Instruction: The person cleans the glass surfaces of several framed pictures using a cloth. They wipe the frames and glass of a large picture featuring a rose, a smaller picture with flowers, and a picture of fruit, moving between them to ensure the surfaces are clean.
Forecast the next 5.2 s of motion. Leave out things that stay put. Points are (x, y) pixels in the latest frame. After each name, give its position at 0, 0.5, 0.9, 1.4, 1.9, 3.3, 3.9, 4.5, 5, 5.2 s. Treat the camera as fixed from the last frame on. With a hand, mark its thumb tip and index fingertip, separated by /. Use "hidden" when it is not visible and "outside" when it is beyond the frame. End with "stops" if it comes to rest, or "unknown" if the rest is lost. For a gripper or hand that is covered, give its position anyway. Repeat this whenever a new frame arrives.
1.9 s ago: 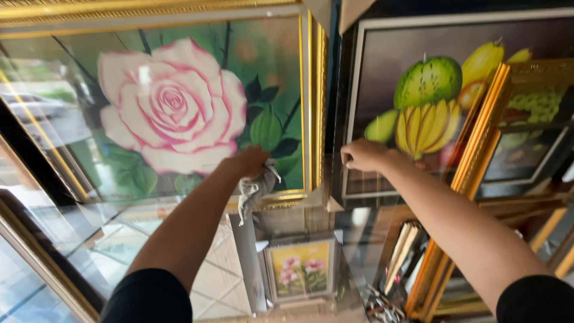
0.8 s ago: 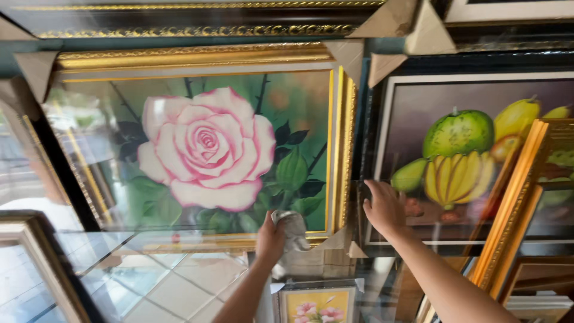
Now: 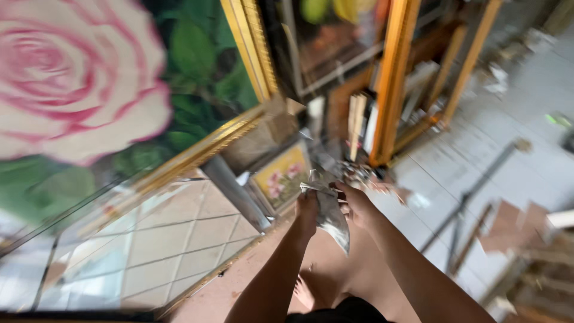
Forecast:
grey cloth rag: (329, 211) (426, 322) outside outside outside (244, 185) (253, 149) (291, 128) (296, 163) (296, 177)
crumpled white wiping wad: hidden outside outside outside outside (198, 182) (217, 125) (261, 99) (268, 142) (267, 155)
small plastic bottle with blue cap: hidden outside outside outside outside (239, 129) (240, 99) (304, 74) (326, 125) (332, 141)
left hand: (317, 188)/(319, 194) (436, 305)/(425, 300) outside outside outside (218, 175)/(223, 173) (230, 142)/(225, 145) (265, 119)/(257, 124) (269, 148)/(258, 159) (271, 167)/(263, 176)
right hand: (332, 182)/(329, 188) outside outside outside outside (228, 120)/(230, 137) (226, 93)/(232, 108) (293, 76)/(291, 90) (314, 118)/(318, 131) (319, 142)/(326, 151)

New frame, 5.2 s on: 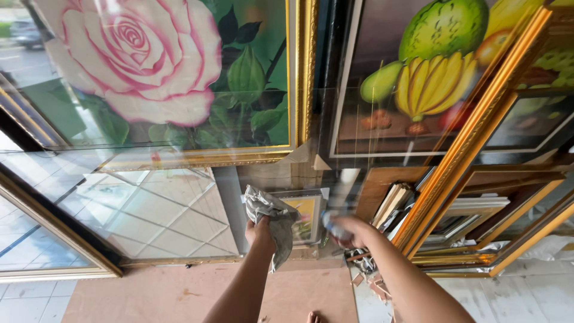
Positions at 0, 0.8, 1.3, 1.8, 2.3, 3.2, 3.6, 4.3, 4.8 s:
grey cloth rag: (281, 237) (275, 290) (260, 302) (275, 311) (273, 301) (269, 319) (271, 315) hidden hidden
crumpled white wiping wad: (264, 204) (259, 264) (240, 279) (277, 280) (266, 271) (273, 291) (282, 272) (306, 178) (247, 226)
small plastic bottle with blue cap: (337, 228) (322, 270) (278, 277) (299, 296) (319, 296) (285, 320) (285, 320) hidden hidden
left hand: (272, 214)/(262, 216) (264, 272)/(259, 276) (245, 289)/(244, 283) (279, 292)/(272, 283) (267, 277)/(263, 276) (273, 299)/(271, 290) (275, 289)/(278, 277) (247, 240)/(260, 227) (228, 239)/(234, 229)
right hand: (327, 219)/(331, 232) (315, 267)/(325, 271) (274, 267)/(276, 266) (294, 287)/(294, 291) (320, 282)/(320, 285) (279, 284)/(277, 281) (286, 265)/(291, 258) (305, 178)/(306, 177) (259, 226)/(252, 222)

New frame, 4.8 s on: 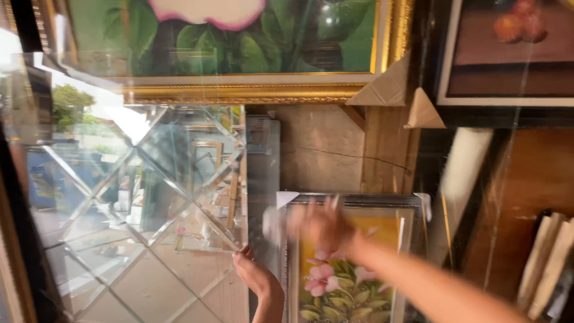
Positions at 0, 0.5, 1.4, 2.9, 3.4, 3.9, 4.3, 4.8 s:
crumpled white wiping wad: (278, 224) (272, 280) (260, 188) (226, 28) (254, 20) (278, 9) (269, 200) (390, 40)
left hand: (237, 261)/(251, 250) (200, 262)/(205, 247) (224, 234)/(222, 219) unknown
right hand: (299, 228)/(288, 219) (263, 288)/(252, 281) (269, 193)/(262, 184) (235, 41)/(237, 40) (266, 37)/(258, 30) (280, 27)/(307, 39) (283, 213)/(267, 205) (383, 65)/(381, 33)

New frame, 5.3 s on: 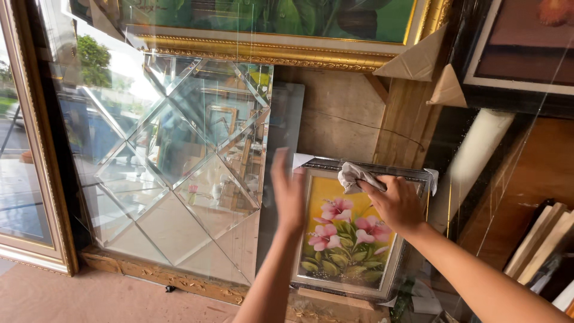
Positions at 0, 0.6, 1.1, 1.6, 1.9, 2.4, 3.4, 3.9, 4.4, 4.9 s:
crumpled white wiping wad: (357, 178) (358, 179) (358, 179) (338, 138) (278, 271) (262, 278) (318, 301) outside (411, 226) (399, 207)
left hand: (303, 173)/(287, 155) (241, 161)/(231, 155) (351, 183)/(361, 183) (244, 194)/(250, 194) (252, 202)/(255, 206) (263, 211)/(257, 220) (324, 243)/(313, 239) (339, 240)/(331, 233) (351, 242)/(345, 235) (347, 239)/(342, 228)
right hand: (367, 189)/(355, 181) (370, 194)/(356, 183) (366, 194)/(356, 187) (345, 155)/(355, 152) (289, 273)/(284, 271) (264, 282)/(263, 276) (332, 305)/(320, 297) outside (411, 246)/(411, 236) (402, 222)/(402, 216)

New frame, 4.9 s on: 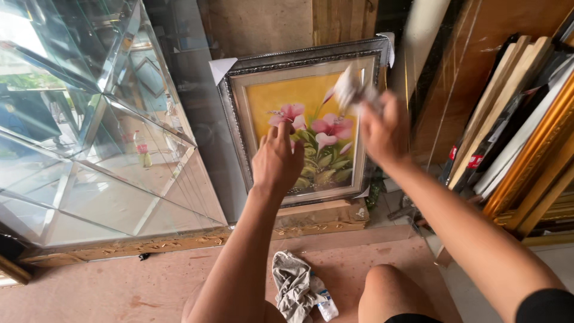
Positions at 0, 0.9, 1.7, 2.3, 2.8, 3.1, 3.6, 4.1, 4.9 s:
crumpled white wiping wad: (353, 92) (353, 79) (420, 65) (407, 97) (403, 178) (418, 153) (429, 114) (364, 226) (383, 22)
left hand: (302, 148)/(294, 137) (309, 129)/(297, 112) (359, 134)/(349, 110) (365, 143)/(358, 116) (362, 146)/(357, 117) (364, 142)/(357, 115) (350, 133)/(341, 105) (353, 143)/(348, 114) (314, 98)/(290, 68)
right hand: (359, 108)/(358, 101) (358, 96)/(359, 92) (414, 106)/(421, 85) (389, 116)/(410, 105) (391, 176)/(409, 178) (414, 148)/(441, 148) (405, 112)/(443, 113) (375, 221)/(382, 233) (376, 54)/(386, 30)

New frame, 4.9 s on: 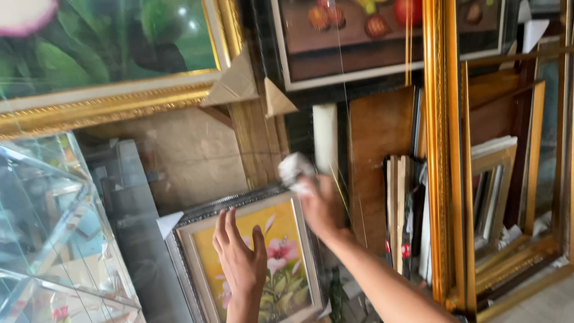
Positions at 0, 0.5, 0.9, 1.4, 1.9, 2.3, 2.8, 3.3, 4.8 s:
crumpled white wiping wad: (297, 172) (263, 170) (236, 189) (230, 193) (311, 74) (319, 36) (313, 8) outside outside
left hand: (257, 234)/(233, 214) (253, 224)/(231, 208) (254, 225)/(235, 210) (252, 219)/(234, 206) (242, 206)/(215, 195) (250, 132)/(226, 104) (176, 49)/(161, 38) (169, 52)/(143, 35) outside
right hand: (298, 192)/(300, 177) (279, 179)/(284, 182) (263, 185)/(267, 184) (252, 178)/(246, 181) (315, 105)/(304, 78) (310, 69)/(311, 45) (300, 37)/(312, 30) (229, 14)/(231, 15) outside

